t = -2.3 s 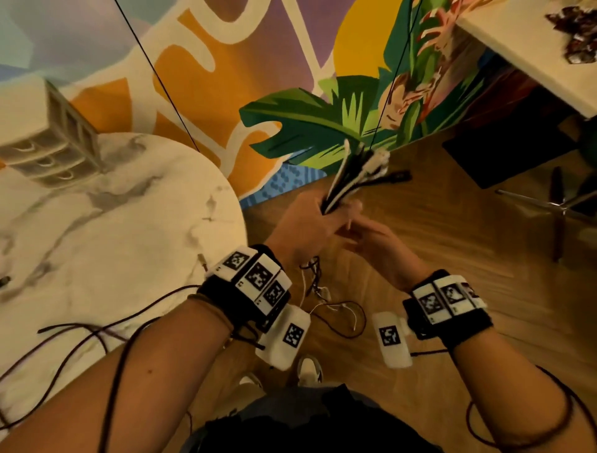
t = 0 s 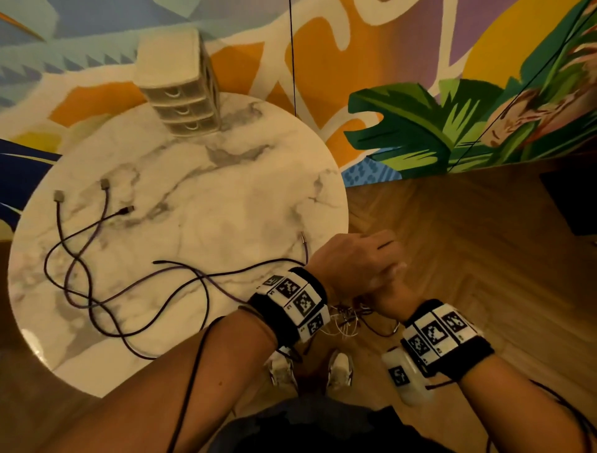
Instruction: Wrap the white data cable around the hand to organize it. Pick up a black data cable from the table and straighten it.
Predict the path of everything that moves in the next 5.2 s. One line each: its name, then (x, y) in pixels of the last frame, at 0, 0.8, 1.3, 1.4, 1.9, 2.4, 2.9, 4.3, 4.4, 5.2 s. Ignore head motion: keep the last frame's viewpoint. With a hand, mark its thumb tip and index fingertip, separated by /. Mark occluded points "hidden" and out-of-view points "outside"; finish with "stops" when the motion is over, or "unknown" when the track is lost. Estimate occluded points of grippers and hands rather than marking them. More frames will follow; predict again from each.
bundle of black and white data cables: (353, 304) (328, 275) (357, 254) (356, 257) (377, 245) (359, 237) (297, 233) (308, 205) (329, 197) (368, 231)
dark braided data cable: (168, 270) (185, 283) (242, 274) (255, 279) (238, 207) (224, 198) (271, 263) (275, 223) (284, 223) (313, 213)
left hand: (403, 262)/(393, 255) (307, 297)/(309, 282) (220, 276)/(216, 252) (242, 279)/(239, 256) (182, 218)/(180, 228) (179, 213)/(174, 227) (223, 276)/(224, 279) (207, 252)/(201, 267) (214, 258)/(205, 272) (276, 249)/(269, 258)
right hand: (358, 277)/(353, 264) (308, 265)/(303, 290) (343, 238)/(333, 260) (339, 242)/(329, 266) (364, 225)/(337, 241) (335, 229)/(317, 255) (277, 230)/(281, 253) (284, 196)/(290, 227) (306, 188)/(310, 218) (346, 220)/(330, 243)

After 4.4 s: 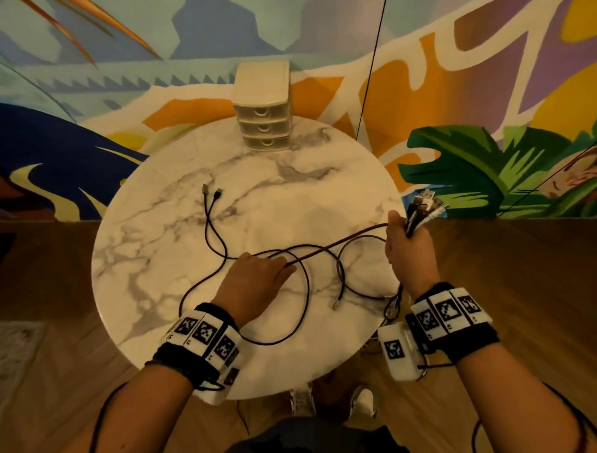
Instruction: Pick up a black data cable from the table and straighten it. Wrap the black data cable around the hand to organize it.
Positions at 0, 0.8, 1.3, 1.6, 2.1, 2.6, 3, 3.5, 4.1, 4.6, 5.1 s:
bundle of black and white data cables: (413, 222) (450, 260) (441, 270) (455, 274) (469, 273) (546, 273) (565, 279) outside (571, 208) (591, 229) (573, 160)
dark braided data cable: (336, 243) (388, 242) (411, 315) (441, 256) hidden hidden hidden hidden hidden hidden hidden
left hand: (296, 263)/(280, 276) (368, 262)/(359, 270) (429, 257)/(439, 254) (447, 254)/(460, 252) (518, 266)/(511, 243) (447, 263)/(461, 239) (519, 324)/(521, 287) outside outside outside/(575, 252) outside
right hand: (391, 210)/(390, 239) (429, 246)/(408, 266) (404, 271)/(409, 290) (406, 273)/(409, 282) (420, 277)/(406, 270) (495, 253)/(491, 285) (527, 255)/(521, 292) (586, 237)/(529, 237) (489, 298)/(497, 314) (552, 249)/(554, 244) (483, 296)/(491, 313)

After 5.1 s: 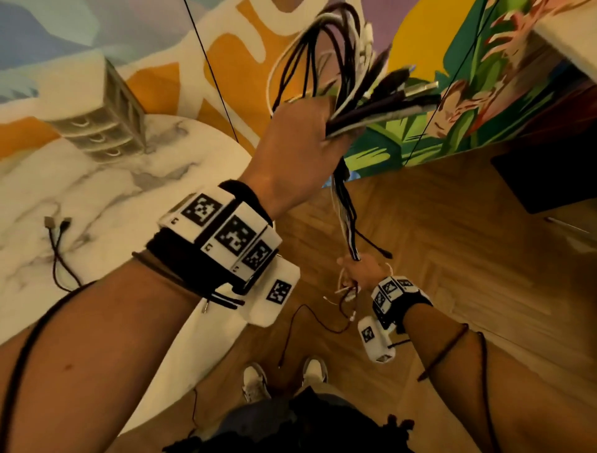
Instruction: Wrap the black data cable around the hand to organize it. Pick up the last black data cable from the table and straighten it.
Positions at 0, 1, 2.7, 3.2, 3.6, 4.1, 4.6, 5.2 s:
bundle of black and white data cables: (338, 117) (367, 200) (343, 222) (336, 251) (292, 288) (296, 268) (258, 271) (244, 245)
black data cable with silver plug: (54, 248) (54, 248) (54, 248) (54, 248) (54, 248) outside outside (31, 375)
left hand: (360, 121)/(348, 131) (375, 212)/(371, 204) (363, 202)/(353, 181) (359, 234)/(355, 217) (321, 248)/(321, 243) (216, 290)/(203, 285) (230, 318)/(227, 321) (209, 340)/(212, 335)
right hand: (337, 259)/(344, 273) (337, 239)/(333, 230) (311, 216)/(299, 227) unknown

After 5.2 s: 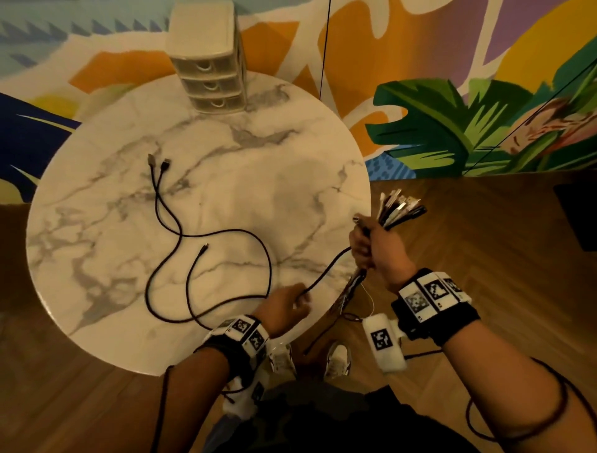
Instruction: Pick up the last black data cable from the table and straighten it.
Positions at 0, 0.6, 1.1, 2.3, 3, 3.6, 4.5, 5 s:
bundle of black and white data cables: (384, 222) (424, 225) (332, 221) (424, 185) (477, 248) (487, 259) (515, 247) (465, 305)
black data cable with silver plug: (219, 304) (249, 249) (273, 249) (289, 227) (389, 242) (472, 283) hidden hidden
left hand: (309, 306)/(309, 302) (235, 252)/(225, 268) (280, 245)/(276, 266) (185, 272)/(177, 282) (297, 194)/(307, 192) (481, 238)/(486, 232) (550, 236)/(545, 196) (546, 241)/(546, 217)
right hand: (358, 214)/(370, 240) (411, 203)/(388, 208) (305, 217)/(292, 231) (405, 162)/(403, 179) (467, 235)/(454, 247) (457, 248)/(453, 268) (474, 235)/(447, 224) unknown

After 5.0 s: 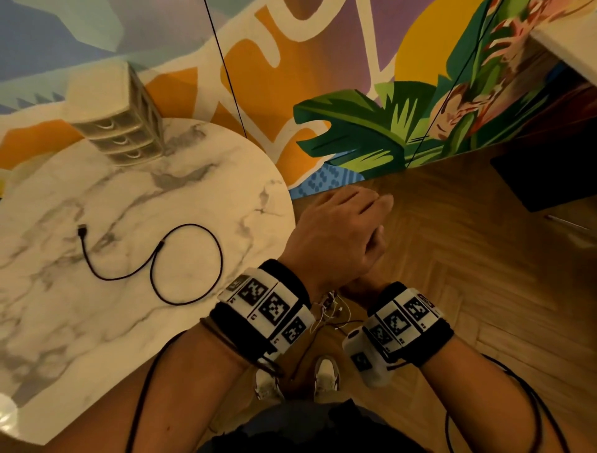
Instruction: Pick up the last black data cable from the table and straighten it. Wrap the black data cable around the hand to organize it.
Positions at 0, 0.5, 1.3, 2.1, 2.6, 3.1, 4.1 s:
bundle of black and white data cables: (336, 301) (365, 215) (350, 186) (352, 195) (355, 128) (331, 97) (346, 165)
left hand: (383, 227)/(388, 204) (356, 217)/(340, 169) (360, 191)/(352, 213) (379, 208)/(339, 225) (375, 134)/(347, 143) (348, 86)/(338, 96) (352, 172)/(348, 159)

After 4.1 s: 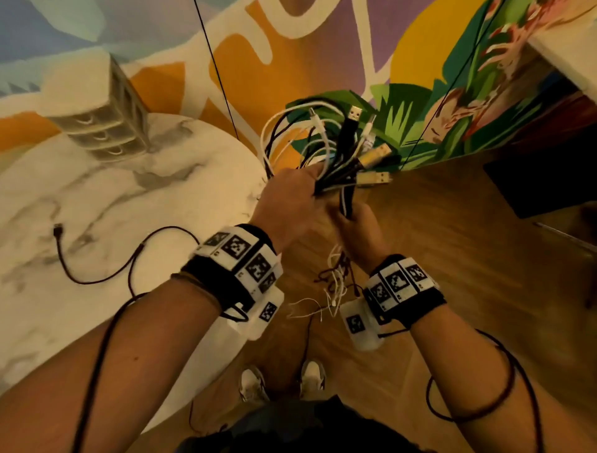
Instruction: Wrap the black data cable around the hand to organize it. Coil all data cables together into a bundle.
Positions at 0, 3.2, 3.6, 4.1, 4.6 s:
bundle of black and white data cables: (331, 176) (302, 250) (285, 316) (298, 265) (275, 266)
left hand: (336, 184)/(333, 170) (325, 235)/(321, 225) (337, 249)/(327, 252) (205, 293)/(191, 279) (195, 305)/(192, 294)
right hand: (325, 204)/(330, 219) (250, 252)/(238, 240) unknown

